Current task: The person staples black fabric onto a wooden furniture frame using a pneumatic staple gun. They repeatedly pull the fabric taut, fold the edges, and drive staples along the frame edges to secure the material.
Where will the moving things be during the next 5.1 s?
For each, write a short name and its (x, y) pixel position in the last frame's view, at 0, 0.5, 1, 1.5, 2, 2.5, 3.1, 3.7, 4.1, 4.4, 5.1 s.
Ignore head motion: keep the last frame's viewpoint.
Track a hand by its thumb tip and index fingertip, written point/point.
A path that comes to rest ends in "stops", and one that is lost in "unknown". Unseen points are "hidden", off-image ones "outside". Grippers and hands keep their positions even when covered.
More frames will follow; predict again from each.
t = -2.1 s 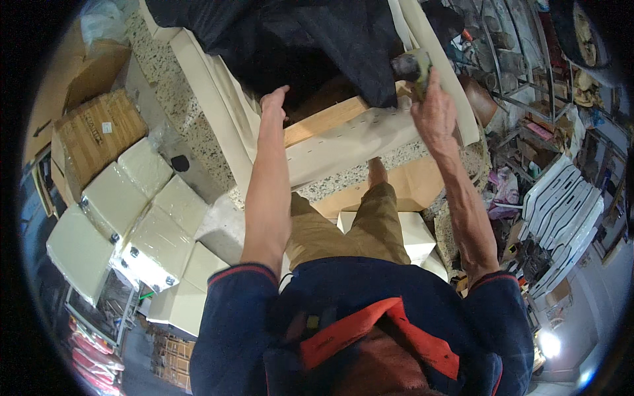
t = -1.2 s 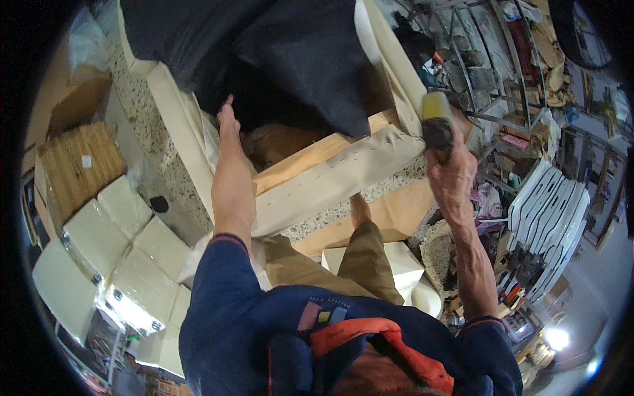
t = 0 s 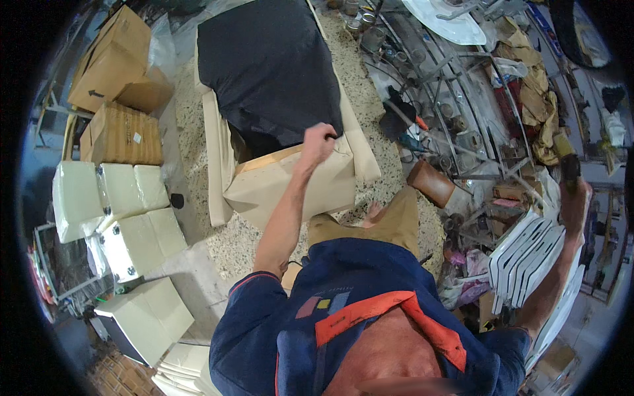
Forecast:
yellow pneumatic staple gun: (568, 163) (479, 70) (403, 24) (315, 2) (318, 5) (309, 10) stops
black fabric sheet: (269, 74) (281, 76) (281, 65) (286, 74) (297, 88) (299, 93) (300, 97) (297, 106) (301, 102) (300, 103) (291, 88)
left hand: (330, 139)/(333, 136) (348, 158)/(337, 149) (347, 144)/(340, 144) (327, 54)/(319, 54) (317, 60)/(314, 56) (314, 60)/(310, 55) (315, 65)/(310, 59) (313, 79)/(307, 74) (334, 70)/(318, 63) (320, 70)/(313, 73) (324, 76)/(314, 70)
right hand: (566, 183)/(570, 174) (492, 76)/(481, 58) (417, 33)/(412, 27) (312, 10)/(300, 4) (311, 15)/(299, 7) (316, 47)/(315, 44) (317, 52)/(314, 51) (315, 58)/(313, 58) (309, 58)/(309, 56) (315, 57)/(312, 59) (316, 56)/(320, 60)

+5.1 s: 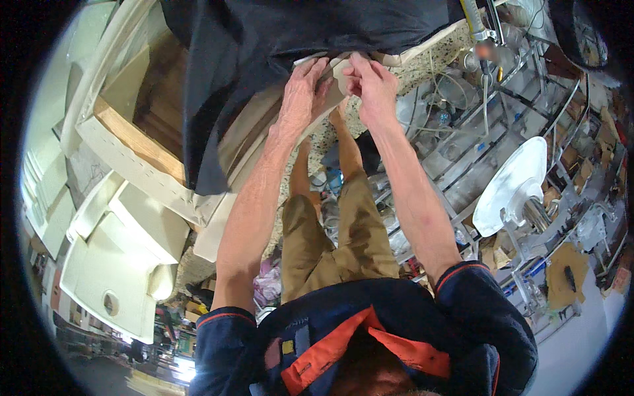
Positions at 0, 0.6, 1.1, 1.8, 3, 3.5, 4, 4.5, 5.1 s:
yellow pneumatic staple gun: (477, 17) (477, 17) (477, 17) (477, 17) (477, 17) (477, 17) (477, 17) (477, 17) (491, 17)
black fabric sheet: (263, 45) (237, 69) (331, 23) (251, 74) (270, 13) (259, 8) (260, 4) (270, 5) (303, 7)
left hand: (323, 82)/(327, 60) (285, 103)/(292, 93) (254, 125)/(256, 116) (157, 212)/(160, 187) (357, 62)/(363, 50) (359, 46)/(370, 36) (353, 33)/(365, 29) (349, 46)/(361, 41) (350, 50)/(357, 43)
right hand: (355, 56)/(352, 63) (326, 28)/(324, 29) (293, 78)/(297, 77) (240, 187)/(230, 176) (384, 57)/(377, 67) (379, 43)/(376, 47) (384, 63)/(391, 54) (456, 23)/(476, 19) (478, 21)/(487, 19)

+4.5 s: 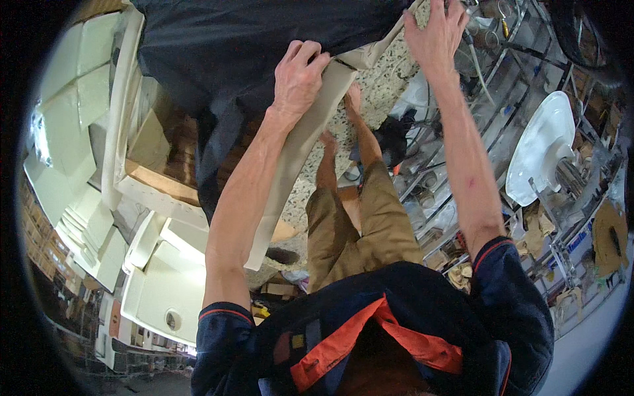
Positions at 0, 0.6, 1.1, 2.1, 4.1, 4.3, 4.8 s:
yellow pneumatic staple gun: (451, 8) outside (395, 60) (390, 51) (389, 46) outside (342, 14)
black fabric sheet: (238, 49) (265, 40) (282, 37) (284, 44) (295, 22) (290, 20) (237, 75)
left hand: (320, 62)/(327, 56) (321, 66)/(324, 59) (318, 63)/(323, 52) (315, 74)/(318, 64) (312, 78)/(305, 60) (293, 87)/(290, 77) (275, 177)/(276, 163)
right hand: (414, 2)/outside outside (402, 84)/(397, 63) (385, 71)/(390, 65) (366, 78)/(379, 69) (371, 31)/outside (340, 52)/(359, 32)

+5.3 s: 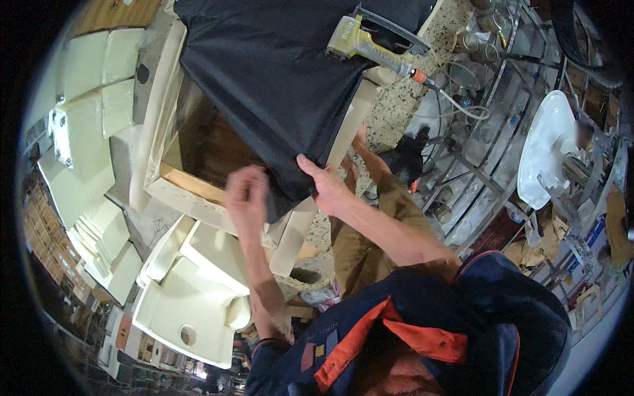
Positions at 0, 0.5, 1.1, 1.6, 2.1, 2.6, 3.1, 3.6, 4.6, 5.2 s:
yellow pneumatic staple gun: (371, 44) (371, 44) (371, 44) (371, 44) (371, 44) (371, 44) (371, 44) (371, 44) (382, 36) (211, 106)
black fabric sheet: (277, 79) (266, 83) (243, 110) (258, 80) (263, 84) (255, 83) (269, 95) (267, 82) (246, 102) (241, 99)
left hand: (263, 183)/(259, 176) (257, 168)/(258, 153) (208, 223)/(204, 215) (291, 165)/(287, 153) (312, 149)/(315, 147) (308, 152)/(313, 147) (182, 128)/(178, 126) (186, 117)/(184, 114) (175, 123)/(172, 121) (174, 127)/(175, 131)
right hand: (298, 156)/(297, 158) (303, 149)/(284, 152) (270, 187)/(276, 187) (265, 199)/(260, 206) (343, 99)/(350, 101) (341, 80)/(343, 85) (354, 85)/(358, 84) (301, 112)/(309, 102) (398, 53)/(399, 32) (193, 103)/(207, 100)

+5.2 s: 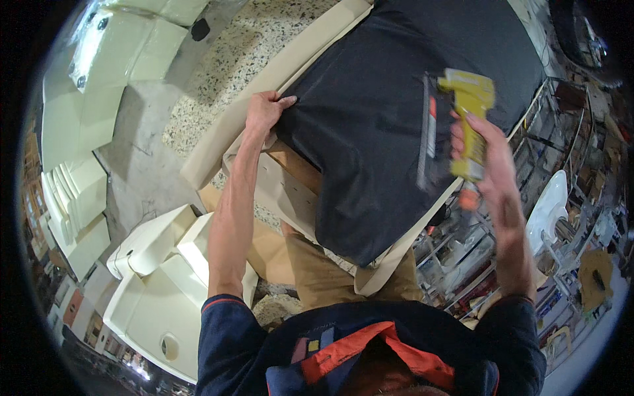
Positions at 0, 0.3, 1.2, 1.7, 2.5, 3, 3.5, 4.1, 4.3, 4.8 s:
yellow pneumatic staple gun: (464, 124) (388, 94) (343, 80) (337, 75) (318, 99) (324, 109) (338, 133) (345, 137) (375, 148) (367, 141)
black fabric sheet: (401, 114) (437, 91) (423, 108) (426, 109) (419, 115) (414, 104) (409, 102) (398, 105) (403, 102) (404, 114)
left hand: (293, 100)/(288, 105) (292, 102)/(288, 105) (278, 111)/(269, 112) (279, 114)/(268, 112) (267, 116)/(262, 117) (273, 117)/(268, 117) (289, 128)/(284, 125) (273, 134)/(269, 128) (302, 187)/(300, 181) (246, 131)/(239, 130)
right hand: (470, 116)/(455, 114) (397, 80)/(389, 84) (358, 66)/(355, 71) (352, 62)/(348, 66) (332, 83)/(321, 85) (337, 91)/(335, 99) (349, 117)/(340, 121) (358, 118)/(346, 122) (388, 133)/(373, 134) (383, 126)/(370, 128)

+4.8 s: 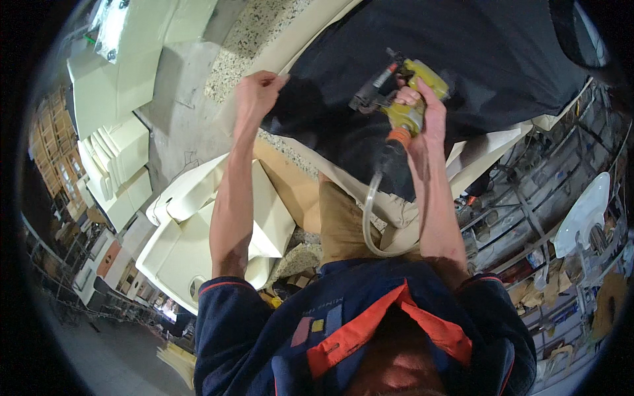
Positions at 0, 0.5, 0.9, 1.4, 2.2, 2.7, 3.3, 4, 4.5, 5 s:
yellow pneumatic staple gun: (403, 92) (336, 65) (334, 62) (331, 63) (323, 89) (309, 87) (488, 145) (575, 117) (563, 85) hidden
black fabric sheet: (446, 69) (445, 69) (440, 65) (441, 65) (435, 65) (431, 65) (442, 43) (461, 33) (413, 47) (444, 74)
left hand: (279, 79)/(272, 78) (290, 86)/(285, 83) (295, 87)/(292, 83) (290, 90)/(285, 88) (284, 90)/(276, 89) (280, 94)/(276, 83) (304, 91)/(293, 97) (243, 87)/(236, 87) (369, 96)/(364, 95) (371, 129)/(368, 115)
right hand: (419, 78)/(407, 79) (351, 50)/(347, 57) (350, 48)/(347, 56) (346, 50)/(343, 58) (333, 71)/(329, 79) (323, 70)/(321, 80) (491, 139)/(484, 134) (572, 141)/(586, 115) (563, 96)/(569, 80) (564, 109)/(577, 103)

